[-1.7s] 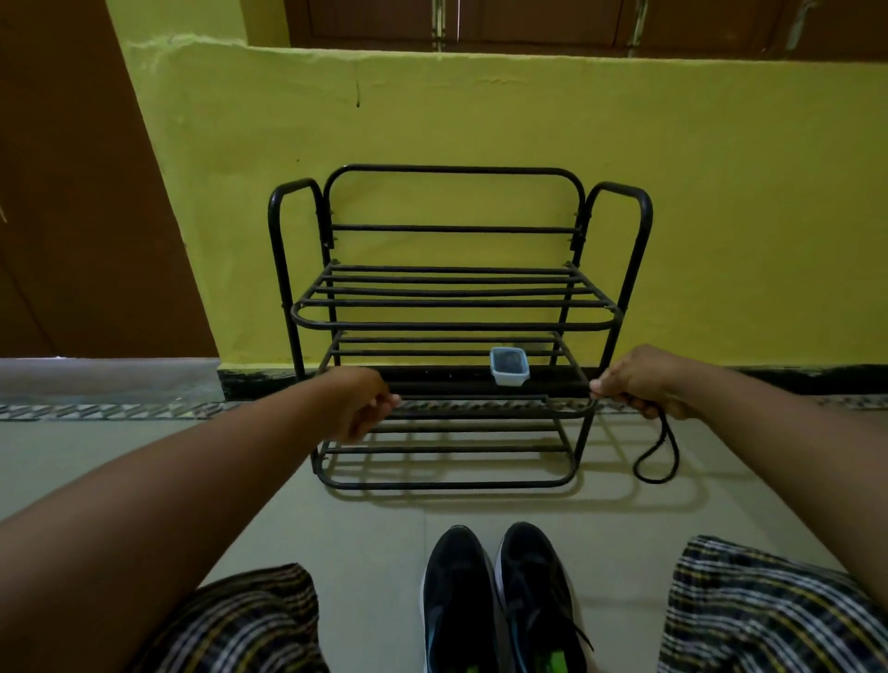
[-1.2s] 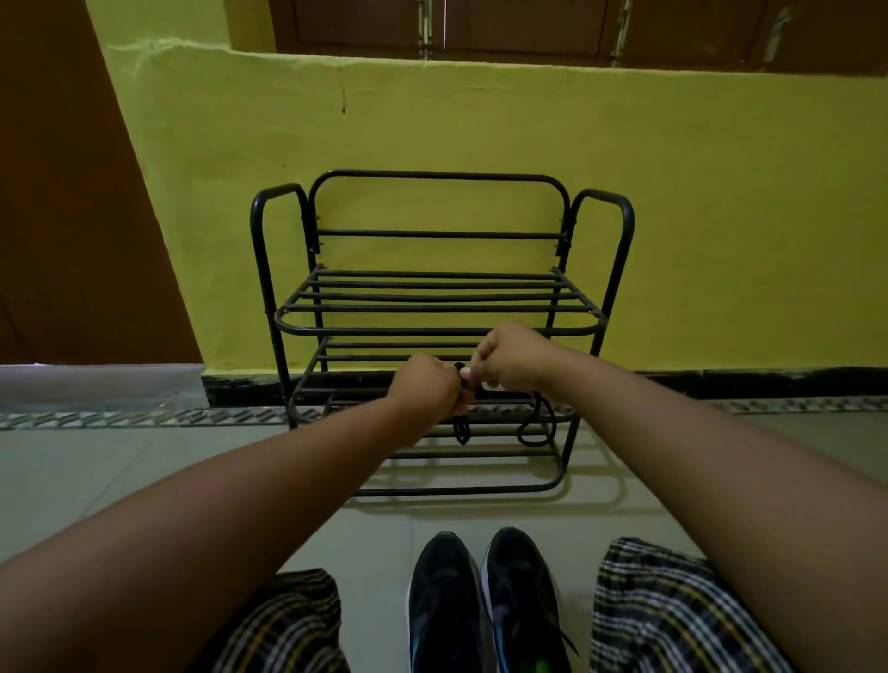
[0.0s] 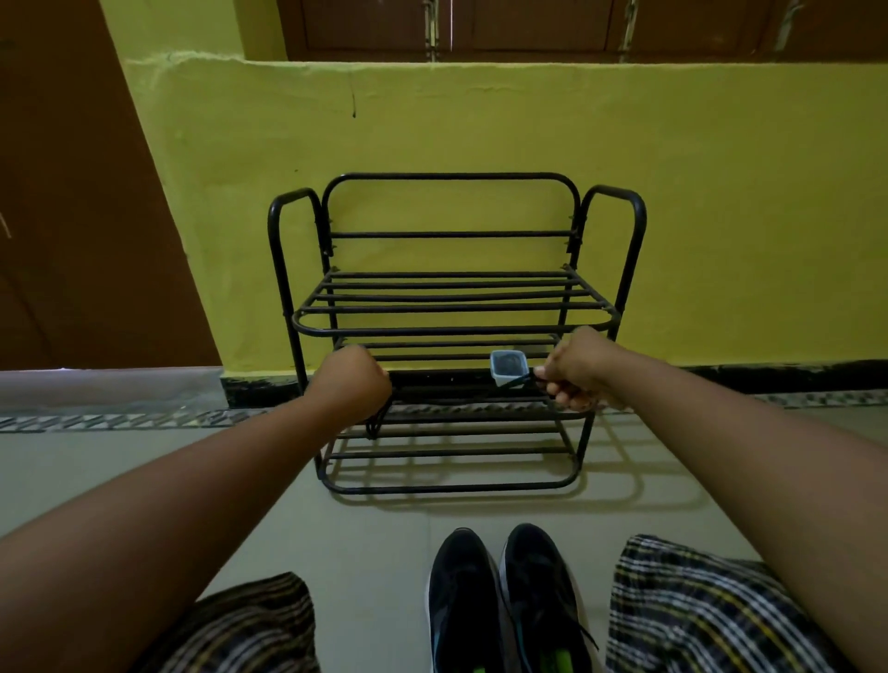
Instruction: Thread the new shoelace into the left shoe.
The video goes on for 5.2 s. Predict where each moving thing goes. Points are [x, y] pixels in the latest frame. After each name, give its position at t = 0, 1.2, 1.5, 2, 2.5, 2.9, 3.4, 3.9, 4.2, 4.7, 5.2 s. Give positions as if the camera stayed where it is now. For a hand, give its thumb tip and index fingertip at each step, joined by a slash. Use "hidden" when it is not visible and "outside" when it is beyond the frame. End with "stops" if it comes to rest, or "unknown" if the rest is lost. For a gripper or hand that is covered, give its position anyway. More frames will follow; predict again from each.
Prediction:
black shoelace: [430, 394] [401, 595] [407, 609] [374, 582] [374, 582] [373, 585] [379, 579] [382, 578] [377, 587] stops
left hand: [378, 371]/[373, 388] [419, 541]/[424, 542] [432, 571]/[435, 575] [442, 565]/[442, 572] [444, 562]/[441, 573] [438, 557]/[438, 576] [461, 578]/[444, 579] [467, 588]/[446, 589] [453, 576]/[445, 574] [445, 580]/[446, 591] [449, 580]/[446, 586]
right hand: [540, 372]/[543, 386] [475, 555]/[471, 563] [461, 570]/[459, 580] [463, 581]/[461, 583] [457, 590]/[455, 583] [459, 598]/[450, 574] [459, 626]/[460, 597] [482, 615]/[472, 597] [482, 614]/[475, 593] [466, 605]/[464, 589] [471, 594]/[454, 577]

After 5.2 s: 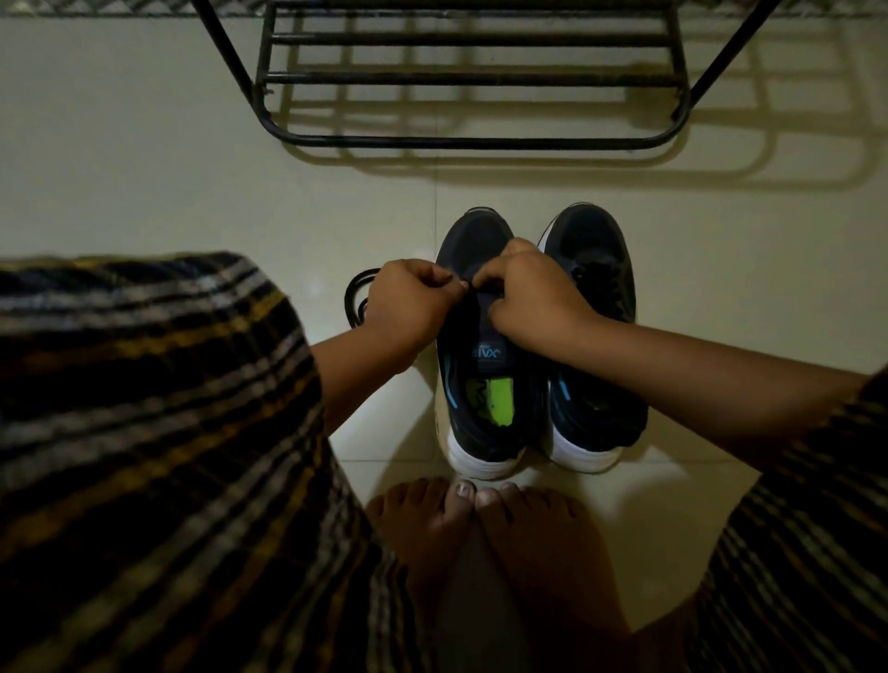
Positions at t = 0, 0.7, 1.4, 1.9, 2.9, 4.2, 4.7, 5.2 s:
left hand: [464, 282]/[459, 289] [449, 285]/[448, 276] [455, 269]/[456, 262] [470, 272]/[461, 268] [459, 279]/[458, 283] [461, 266]/[458, 264] [469, 270]/[466, 273] [454, 293]/[461, 284]

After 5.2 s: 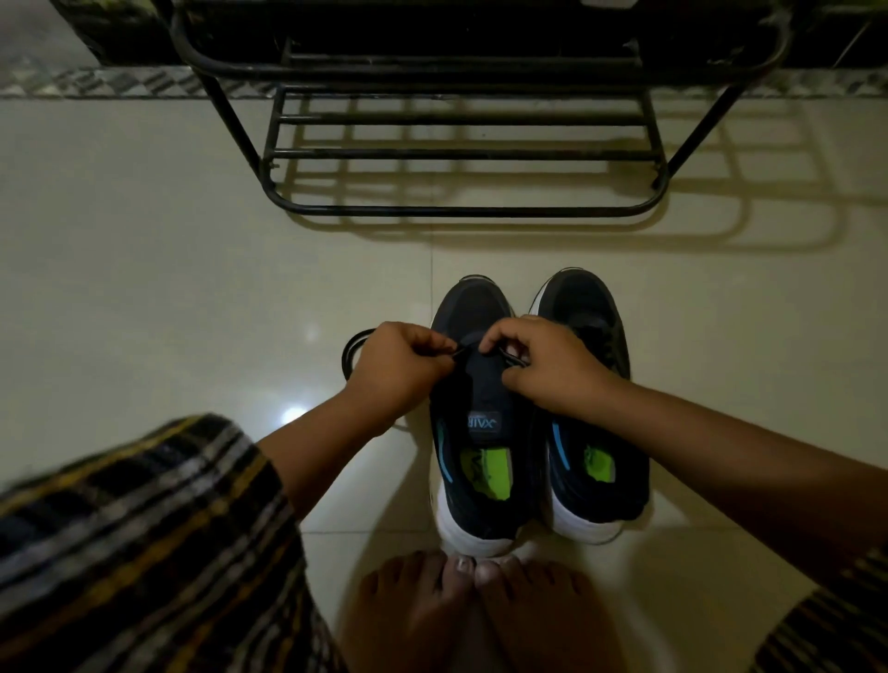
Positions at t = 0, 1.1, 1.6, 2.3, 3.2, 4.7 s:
black shoelace: [352, 350] [356, 348] [356, 346] [356, 351] [357, 352] [376, 327]
left hand: [451, 358]/[457, 348] [454, 357]/[446, 342] [451, 358]/[458, 352] [448, 360]/[450, 354] [448, 364]/[458, 351] [482, 345]/[490, 333]
right hand: [505, 372]/[479, 351] [472, 352]/[457, 327] [500, 394]/[492, 362] [476, 360]/[460, 337] [455, 357]/[465, 350] [485, 336]/[494, 337]

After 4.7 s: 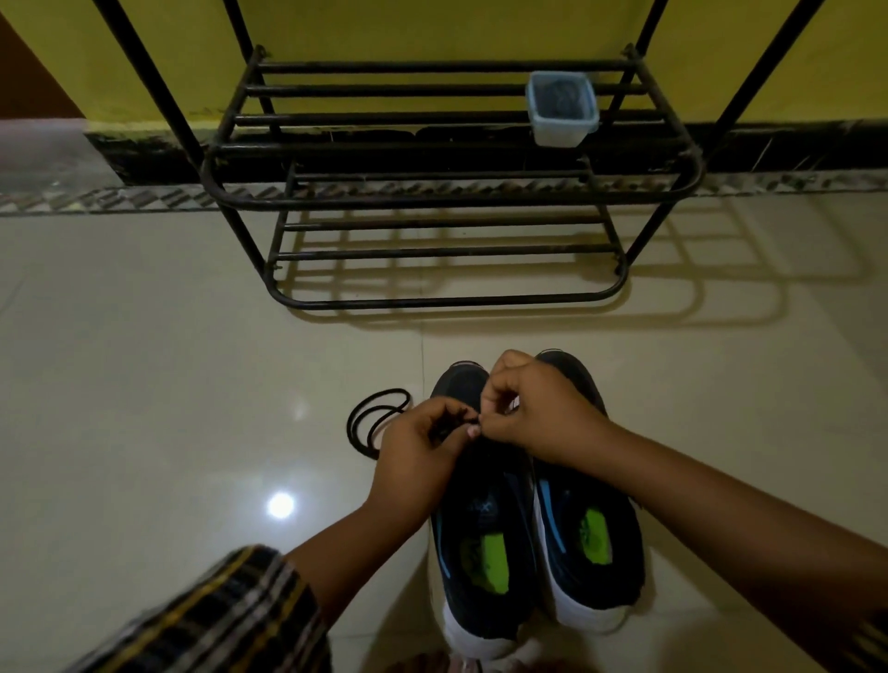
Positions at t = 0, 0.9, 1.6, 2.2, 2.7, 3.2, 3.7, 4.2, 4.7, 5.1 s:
black shoelace: [373, 416] [444, 377] [377, 406] [378, 408] [377, 411] [376, 412] [363, 407] [414, 430] [498, 129] [573, 66]
black sneaker with green insole: [480, 508] [467, 501] [465, 506] [463, 508] [459, 508] [459, 512] [461, 509] [484, 504] stops
left hand: [473, 429]/[480, 418] [446, 383]/[454, 388] [463, 437]/[469, 438] [466, 443]/[475, 444] [462, 443]/[473, 437] [466, 429]/[482, 441] [422, 375]/[435, 396] [423, 203]/[469, 220] unknown
right hand: [475, 421]/[484, 422] [484, 439]/[514, 466] [476, 453]/[511, 474] [471, 456]/[492, 473] [468, 454]/[484, 468] [480, 424]/[480, 436] [492, 393]/[493, 404] [546, 251]/[547, 261] unknown

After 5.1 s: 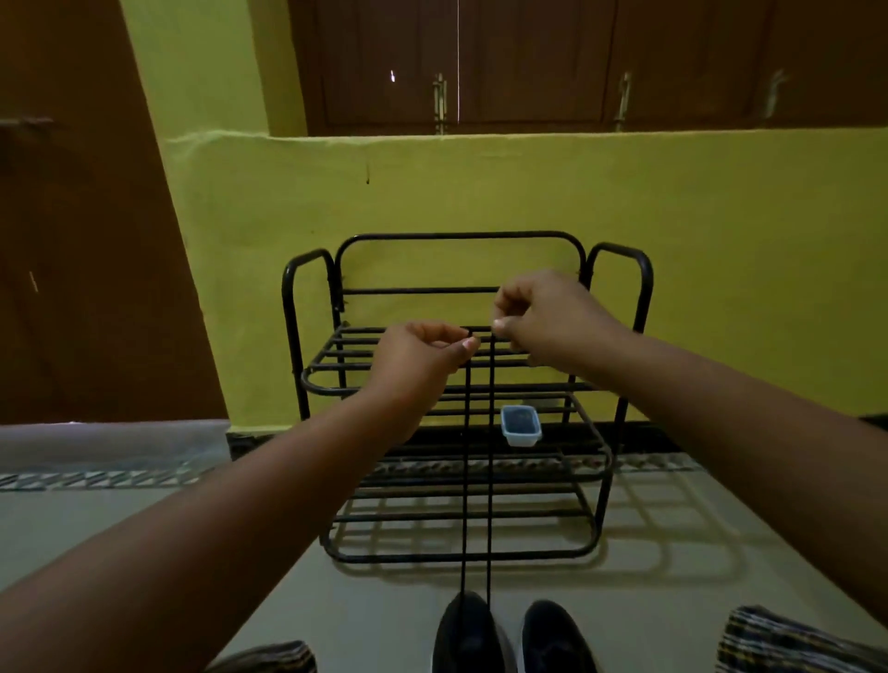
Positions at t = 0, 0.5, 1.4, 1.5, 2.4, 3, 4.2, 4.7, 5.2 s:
black shoelace: [466, 472] [477, 475] [477, 485] [474, 487] [431, 610] [432, 612] [432, 614] [428, 612] [429, 625]
black sneaker with green insole: [468, 641] [468, 641] [468, 641] [468, 641] [468, 641] [468, 641] [450, 569] [448, 559] [456, 573]
left hand: [473, 337]/[476, 336] [484, 355]/[498, 359] [485, 359]/[494, 353] [482, 361]/[492, 354] [409, 532]/[406, 543] outside outside/[466, 661] [447, 659]/[454, 664] [406, 585]/[417, 589]
right hand: [487, 317]/[486, 324] [489, 350]/[482, 348] [485, 337]/[475, 342] [481, 338]/[470, 345] [495, 516]/[485, 515] [476, 655]/[471, 663] [465, 649]/[465, 665] [455, 652]/[453, 652] outside/[479, 649]

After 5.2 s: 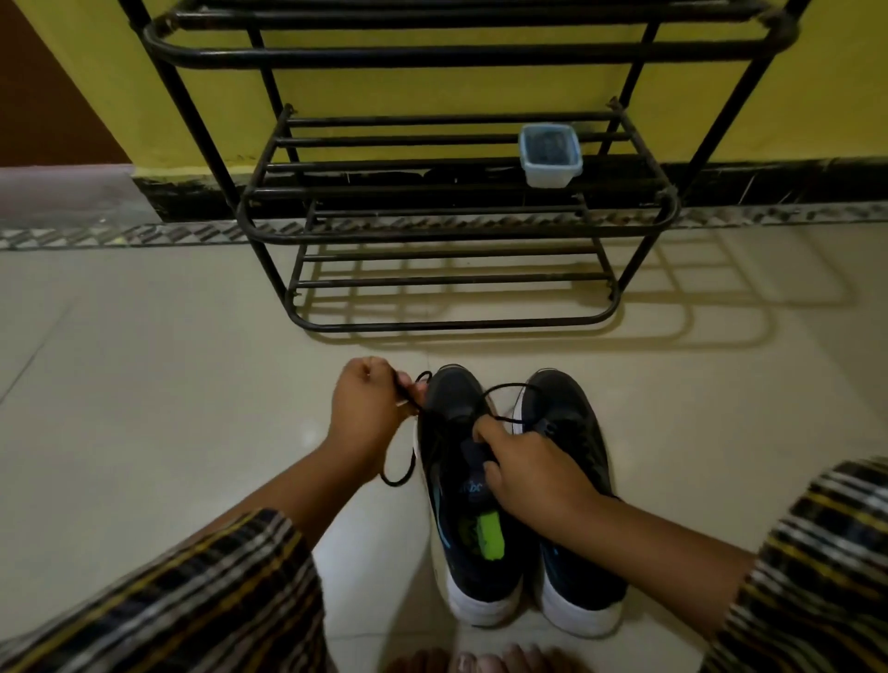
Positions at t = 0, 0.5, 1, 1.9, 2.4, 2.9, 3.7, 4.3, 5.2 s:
black shoelace: [415, 409] [413, 449] [393, 452] [411, 429] [406, 430] [411, 424] [414, 522] [413, 545] [411, 428]
black sneaker with green insole: [468, 493] [466, 559] [459, 551] [464, 514] [460, 510] [463, 509] [464, 519] [469, 520] [473, 524]
left hand: [383, 367]/[397, 373] [392, 479]/[399, 485] [300, 370]/[325, 373] [411, 463]/[398, 458] [388, 491]/[384, 478] [375, 433]/[398, 424] [450, 455]/[453, 460] [465, 459]/[470, 472] [464, 459]/[483, 460]
right hand: [483, 454]/[475, 427] [484, 518]/[476, 481] [485, 515]/[478, 492] [478, 508]/[478, 501] [473, 509]/[477, 505] [465, 468]/[484, 459] [478, 480]/[504, 497] [473, 479]/[485, 486] [462, 469]/[480, 495]

